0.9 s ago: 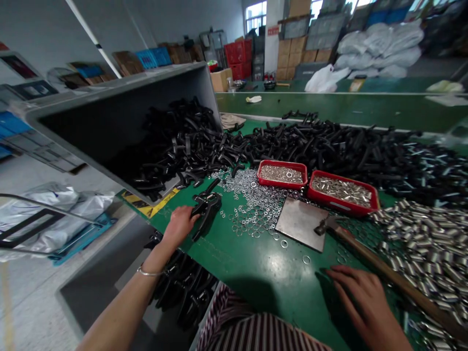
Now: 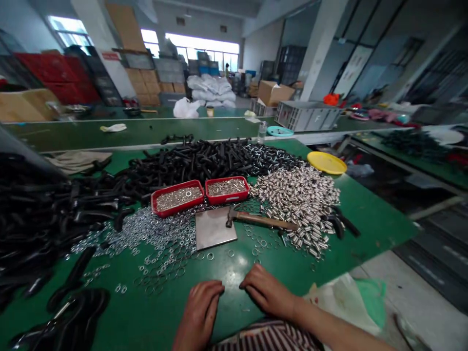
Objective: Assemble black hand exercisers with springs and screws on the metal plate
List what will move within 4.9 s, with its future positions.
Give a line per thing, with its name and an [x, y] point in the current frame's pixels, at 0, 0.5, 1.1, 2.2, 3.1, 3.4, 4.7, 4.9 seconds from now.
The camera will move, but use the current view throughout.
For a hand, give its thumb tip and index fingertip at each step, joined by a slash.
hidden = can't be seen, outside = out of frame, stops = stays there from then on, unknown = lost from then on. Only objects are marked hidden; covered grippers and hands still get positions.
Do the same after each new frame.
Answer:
silver coil spring: hidden hidden hidden hidden [261, 210] [262, 207] [221, 212] [222, 213]
left hand: [214, 297]/[223, 290] [185, 275]/[186, 257] [194, 276]/[197, 257] [146, 289]/[148, 281] [151, 287]/[147, 280] [151, 287]/[151, 277] [221, 214]/[220, 214] [220, 215]/[220, 215]
right hand: [248, 289]/[241, 290] [295, 242]/[290, 237] [265, 236]/[262, 234] [257, 210]/[256, 207] [260, 212]/[259, 209] [259, 208]/[260, 206] [223, 212]/[225, 211] [224, 212]/[225, 212]

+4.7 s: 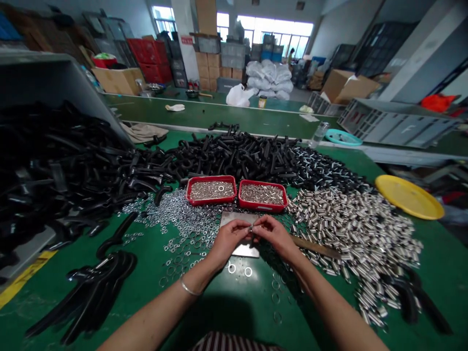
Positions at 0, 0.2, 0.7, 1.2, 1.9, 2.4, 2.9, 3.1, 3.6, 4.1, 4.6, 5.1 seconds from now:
black plastic exerciser handle: hidden hidden hidden hidden [241, 235] [239, 256] [231, 226] [232, 229] [240, 233] [241, 234] [248, 241] [241, 231]
silver coil spring: [251, 226] [252, 228] [251, 229] [258, 229] [261, 225] [250, 231] [230, 211] [229, 211] [236, 215] [234, 213] [244, 217] [233, 210]
left hand: [251, 229]/[249, 226] [250, 230]/[249, 228] [245, 239]/[250, 236] [168, 190]/[165, 194] [247, 230]/[247, 219] [252, 238]/[251, 238] [237, 214]/[235, 219] [238, 213]/[240, 218] [243, 216]/[244, 218] [242, 212]/[243, 217] [252, 217]/[252, 225] [241, 209]/[242, 216]
right hand: [254, 228]/[256, 227] [256, 228]/[256, 227] [251, 230]/[251, 223] [259, 230]/[259, 224] [262, 224]/[265, 220] [255, 230]/[253, 228] [249, 272]/[248, 275] [253, 247]/[252, 248] [249, 226]/[248, 227] [255, 235]/[250, 220] [295, 185]/[297, 183] [283, 216]/[281, 209]

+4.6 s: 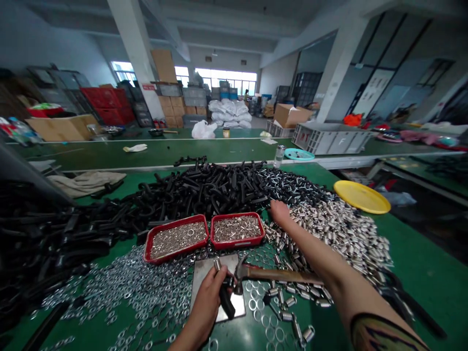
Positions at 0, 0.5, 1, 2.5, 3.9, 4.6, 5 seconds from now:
wooden-handled claw hammer: [278, 276] [278, 276] [278, 276] [278, 276] outside [258, 283] [262, 278]
black plastic exerciser handle: [226, 298] [216, 288] [217, 302] [219, 302] [220, 289] [219, 288] [215, 286]
silver coil spring: [218, 265] [203, 261] [208, 267] [216, 279] [227, 275] [227, 275] [224, 282]
black-knobbed adjustment screw: hidden [256, 254] [230, 281] [224, 302] hidden hidden hidden
left hand: [226, 264]/[229, 272] [211, 259]/[215, 265] [218, 270]/[223, 272] [220, 278]/[222, 277] [218, 273]/[218, 275] [229, 299]/[218, 262] [226, 290]/[211, 264]
right hand: [268, 208]/[270, 205] [259, 253]/[256, 245] [237, 290]/[235, 282] [225, 295]/[225, 314] [294, 335]/[298, 337] [262, 295]/[247, 271] [255, 278]/[247, 262]

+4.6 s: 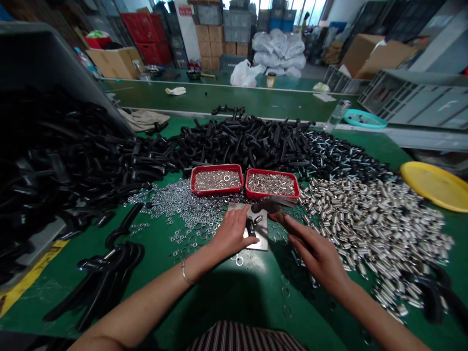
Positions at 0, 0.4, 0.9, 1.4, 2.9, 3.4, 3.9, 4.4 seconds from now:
black plastic exerciser handle: [250, 227] [248, 224] [250, 234] [264, 248] [265, 233] [263, 233] [247, 238] [244, 234]
black plastic exerciser handle: hidden hidden hidden hidden [247, 230] [249, 212] [230, 243] [234, 222]
silver coil spring: [258, 219] [256, 224] [264, 217] [267, 220] [270, 201] [270, 204] hidden hidden
left hand: [257, 237]/[252, 208] [257, 230]/[246, 208] [236, 202]/[239, 191] [186, 157]/[190, 157] [261, 199]/[266, 215] [260, 211]/[259, 206] [253, 228]/[249, 218] [254, 180]/[254, 181]
right hand: [293, 242]/[284, 219] [286, 229]/[280, 215] [267, 218]/[259, 221] [269, 221]/[262, 225] [267, 204]/[268, 210] [268, 208]/[266, 214] [257, 214]/[256, 211] [267, 183]/[266, 184]

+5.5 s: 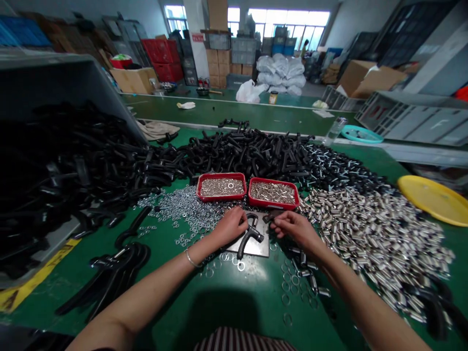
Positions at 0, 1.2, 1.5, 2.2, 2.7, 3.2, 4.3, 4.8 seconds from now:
wooden-handled claw hammer: [300, 246] [296, 236] [295, 234] [293, 230] [325, 232] [321, 235] stops
red-handled screwdriver: [281, 228] [281, 228] [281, 228] [281, 228] [281, 228] [277, 226] [264, 212] [272, 198]
black plastic exerciser handle: [245, 241] [243, 242] [243, 244] [249, 235] [243, 241] [260, 242] stops
black plastic exerciser handle: [235, 237] hidden hidden [245, 221] [232, 249] [243, 248] [242, 241] [244, 239]
left hand: [245, 221]/[245, 222] [246, 220]/[246, 223] [252, 230]/[250, 231] [248, 240]/[246, 216] [247, 229]/[242, 208] [249, 237]/[246, 222] [247, 239]/[243, 223] [247, 240]/[242, 223]
right hand: [276, 219]/[277, 220] [255, 217]/[258, 218] [284, 231]/[290, 229] [283, 232]/[280, 223] [317, 227]/[316, 225] [283, 226]/[283, 227] [258, 215]/[264, 216] [264, 199]/[265, 202]

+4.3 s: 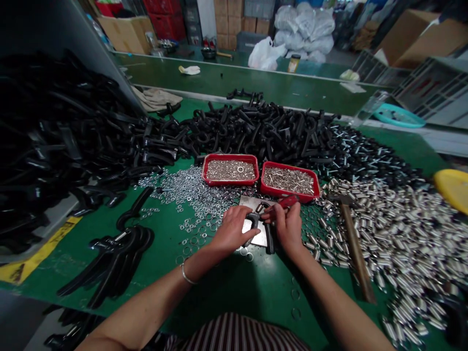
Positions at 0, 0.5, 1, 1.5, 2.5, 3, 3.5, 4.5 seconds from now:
red-handled screwdriver: [282, 204] [295, 189] [287, 203] [284, 210] [319, 219] stops
left hand: [258, 231]/[254, 212] [258, 231]/[254, 212] [259, 231]/[254, 212] [259, 231]/[254, 212] [252, 211]/[254, 199] [218, 167]/[219, 167] [253, 208]/[251, 208] [260, 218]/[257, 217]
right hand: [275, 206]/[280, 208] [286, 189]/[284, 192] [280, 203]/[283, 204] [275, 210]/[282, 209] [312, 210]/[314, 209] [241, 171]/[241, 174] [245, 162]/[243, 163] [264, 220]/[261, 221]

